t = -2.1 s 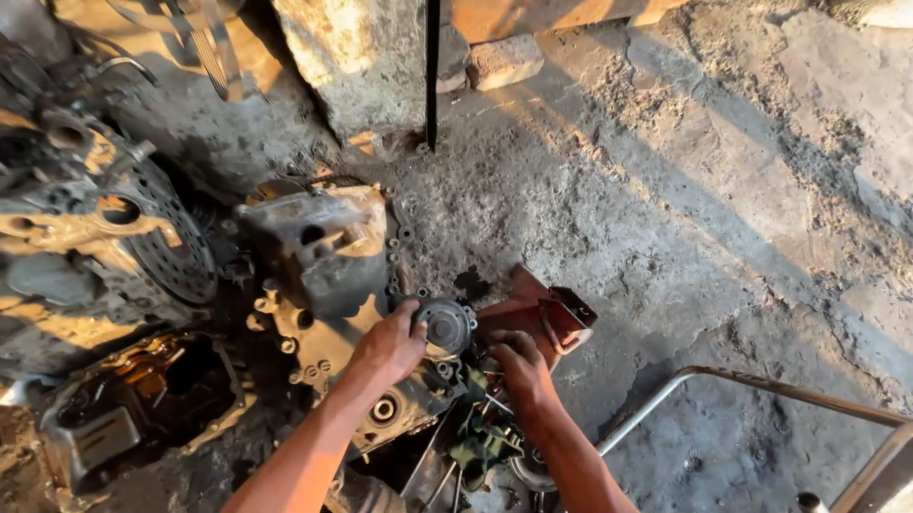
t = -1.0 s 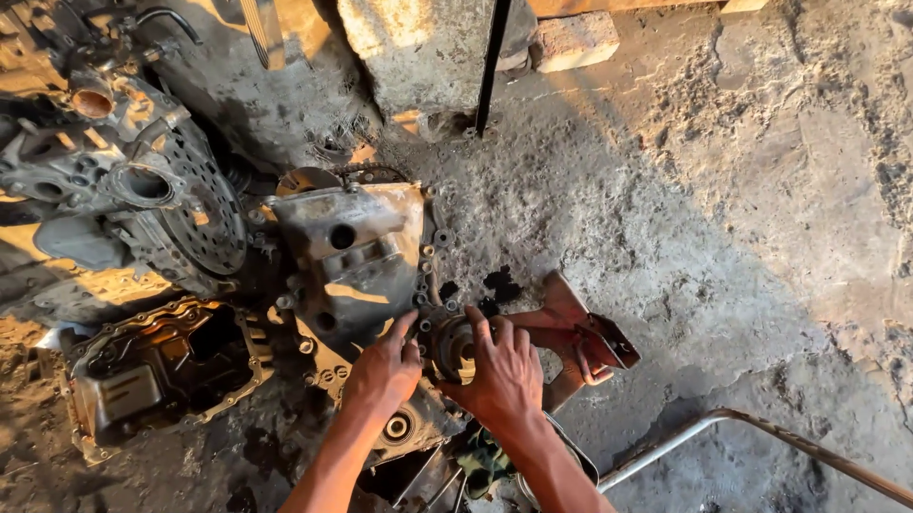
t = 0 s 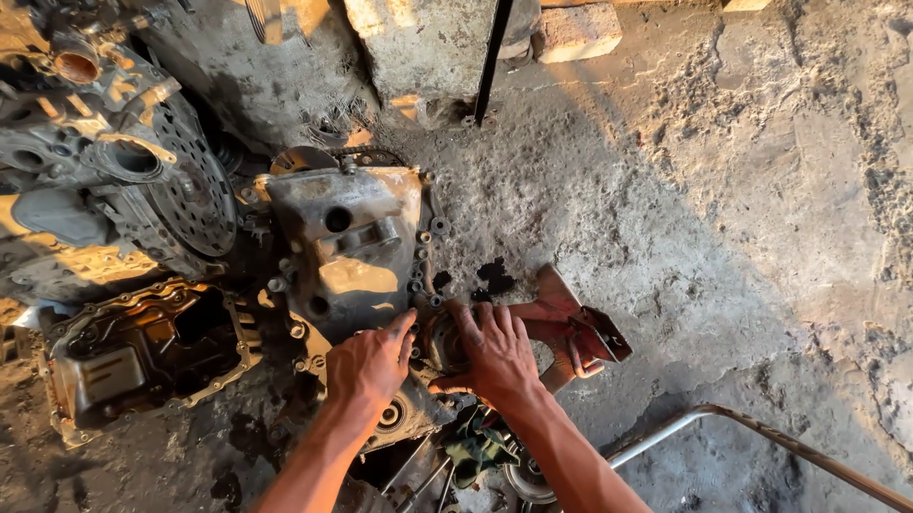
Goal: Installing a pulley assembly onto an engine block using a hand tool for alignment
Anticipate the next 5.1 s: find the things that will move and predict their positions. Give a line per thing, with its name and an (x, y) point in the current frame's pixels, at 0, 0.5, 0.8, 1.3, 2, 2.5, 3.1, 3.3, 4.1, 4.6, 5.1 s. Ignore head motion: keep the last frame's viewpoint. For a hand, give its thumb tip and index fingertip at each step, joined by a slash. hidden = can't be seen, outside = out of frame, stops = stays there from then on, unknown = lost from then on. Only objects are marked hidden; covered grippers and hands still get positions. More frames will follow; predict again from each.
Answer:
right hand: (434, 395)/(452, 304) (425, 395)/(454, 308) (432, 397)/(449, 307) (511, 305)/(500, 292) (438, 300)/(445, 281) (440, 310)/(451, 295) (439, 305)/(455, 308) (438, 307)/(455, 311) (431, 310)/(453, 313) (426, 312)/(451, 309) (430, 303)/(451, 313)

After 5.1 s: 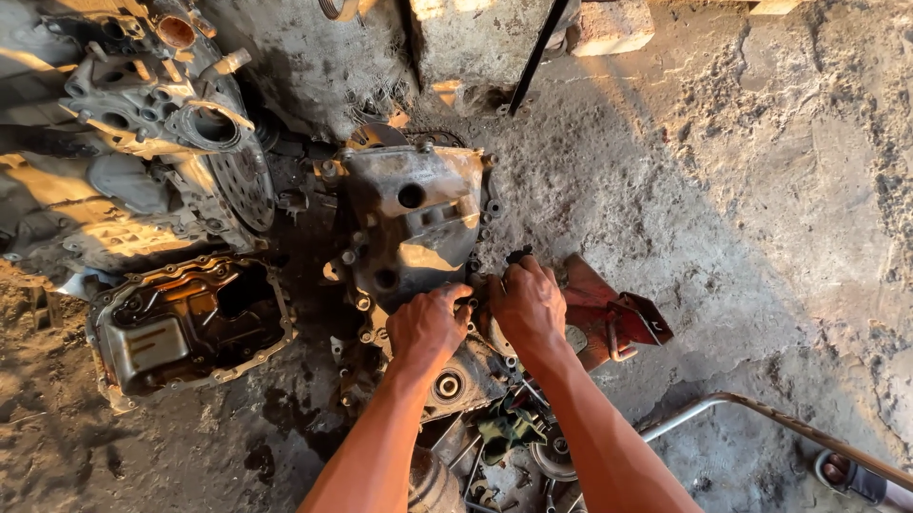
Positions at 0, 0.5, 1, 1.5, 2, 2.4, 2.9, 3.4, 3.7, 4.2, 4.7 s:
handful of short bolts: hidden (458, 326) (470, 327) (462, 333) (437, 368) (439, 380) (433, 379) (433, 377) (431, 376) (435, 373) (439, 371)
left hand: (467, 311)/(471, 299) (454, 274)/(481, 298) (473, 294)/(489, 301) (461, 320)/(481, 315) (433, 325)/(442, 340) (441, 339)/(447, 344) (434, 338)/(440, 353) (432, 335)/(437, 348) (429, 334)/(438, 346) (415, 329)/(435, 350) (396, 331)/(448, 337)
right hand: (491, 282)/(509, 293) (484, 316)/(482, 307) (465, 365)/(475, 346) (462, 363)/(465, 348) (487, 314)/(483, 310) (484, 310)/(478, 308) (480, 303)/(477, 297) (472, 302)/(474, 290) (472, 310)/(474, 298) (472, 313)/(484, 302) (472, 316)/(485, 305)

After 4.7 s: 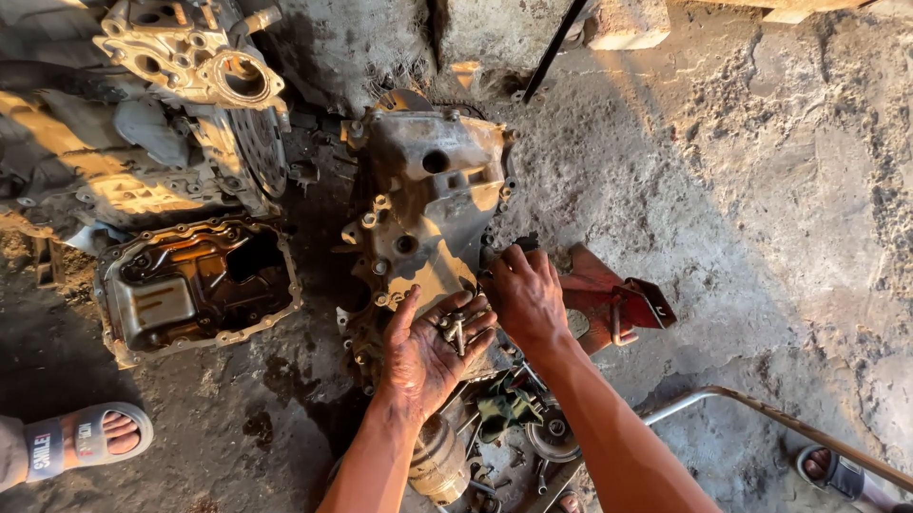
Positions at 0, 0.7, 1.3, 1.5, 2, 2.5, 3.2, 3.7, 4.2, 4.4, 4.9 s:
handful of short bolts: (454, 329) (454, 330) (456, 325) (444, 324) stops
single short steel bolt: hidden hidden hidden hidden hidden hidden (484, 302) (515, 299) (534, 340) (534, 344) (524, 338)
left hand: (413, 287)/(463, 297) (406, 289)/(462, 293) (440, 299)/(464, 296) (425, 298)/(457, 294) (410, 294)/(450, 292) stops
right hand: (483, 284)/(497, 274) (485, 272)/(497, 265) (458, 349)/(469, 312) (499, 322)/(520, 306) (489, 307)/(499, 300) (482, 313)/(498, 303) (484, 310)/(490, 311) (525, 306)/(525, 290) (538, 350)/(542, 337) (543, 357)/(548, 346) (525, 349)/(534, 342)

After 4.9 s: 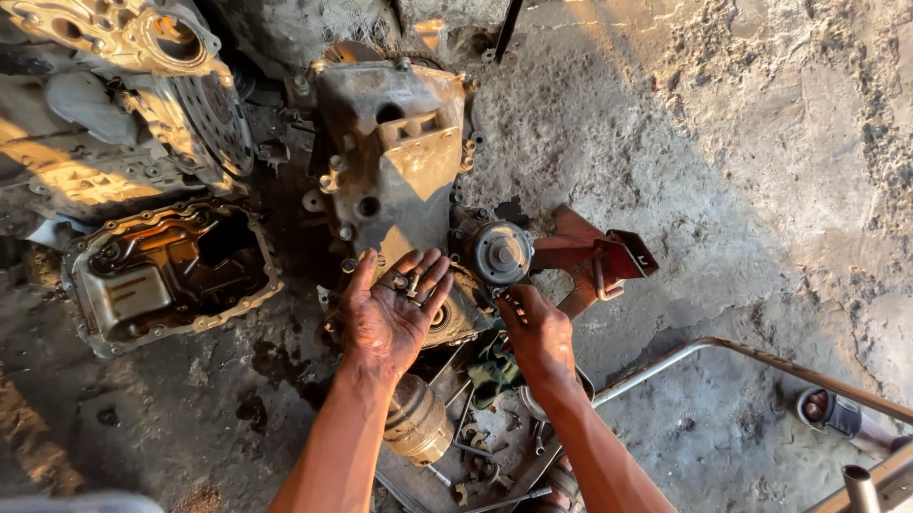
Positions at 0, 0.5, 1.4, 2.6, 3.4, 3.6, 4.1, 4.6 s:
handful of short bolts: (407, 282) (407, 284) (409, 285) (429, 287) (427, 283) (425, 287) (423, 282) (422, 292)
left hand: (371, 250)/(414, 253) (370, 249)/(415, 252) (373, 250)/(419, 253) (374, 245)/(445, 252) (389, 250)/(444, 250) (404, 260)/(435, 257) (404, 261)/(418, 271) (393, 261)/(408, 275)
right hand: (499, 304)/(509, 297) (490, 302)/(502, 312) (493, 300)/(503, 313) (490, 293)/(508, 313) (493, 296)/(508, 311) (488, 300)/(499, 300) (431, 302)/(433, 287) (478, 279)/(476, 271)

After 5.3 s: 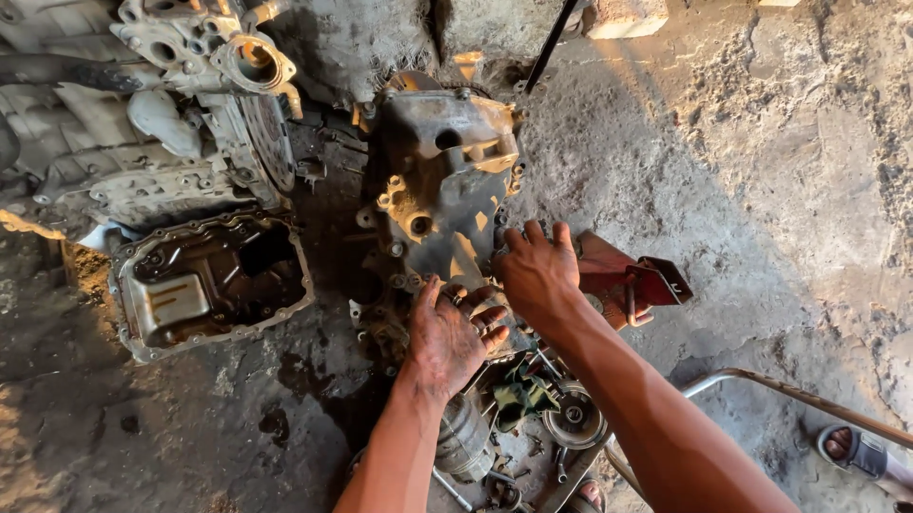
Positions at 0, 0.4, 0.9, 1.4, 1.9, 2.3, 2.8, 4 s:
right hand: (516, 277)/(507, 277) (503, 288)/(502, 280) (501, 281)/(508, 282) (500, 285)/(512, 280) (496, 286)/(513, 278) (498, 286)/(511, 275) (501, 292)/(511, 275) (508, 288)/(512, 279)

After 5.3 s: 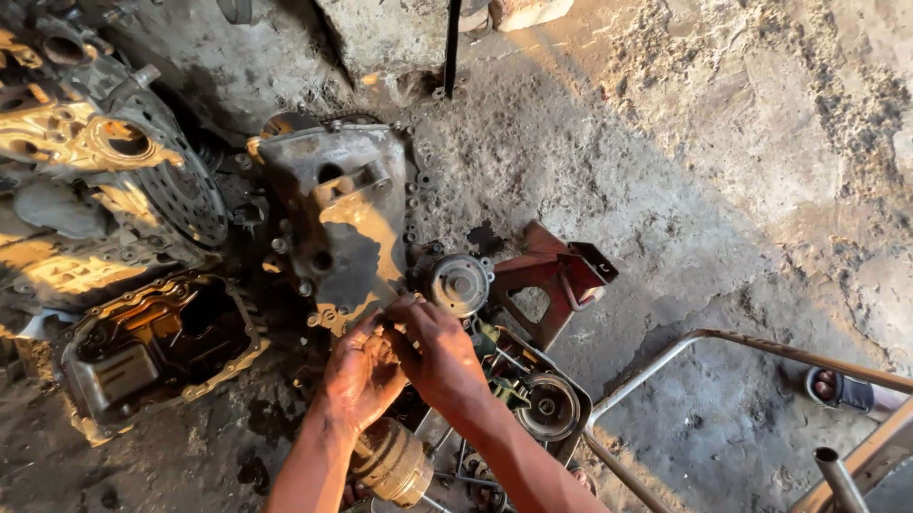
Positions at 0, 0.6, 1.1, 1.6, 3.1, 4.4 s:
left hand: (380, 311)/(407, 299) (386, 294)/(431, 301) (383, 293)/(426, 299) (383, 290)/(428, 296) (408, 302)/(424, 295) (412, 304)/(422, 293)
right hand: (387, 335)/(382, 315) (517, 271)/(508, 268) (502, 270)/(496, 270) (496, 268)/(489, 265) (499, 284)/(501, 286) (505, 276)/(505, 280)

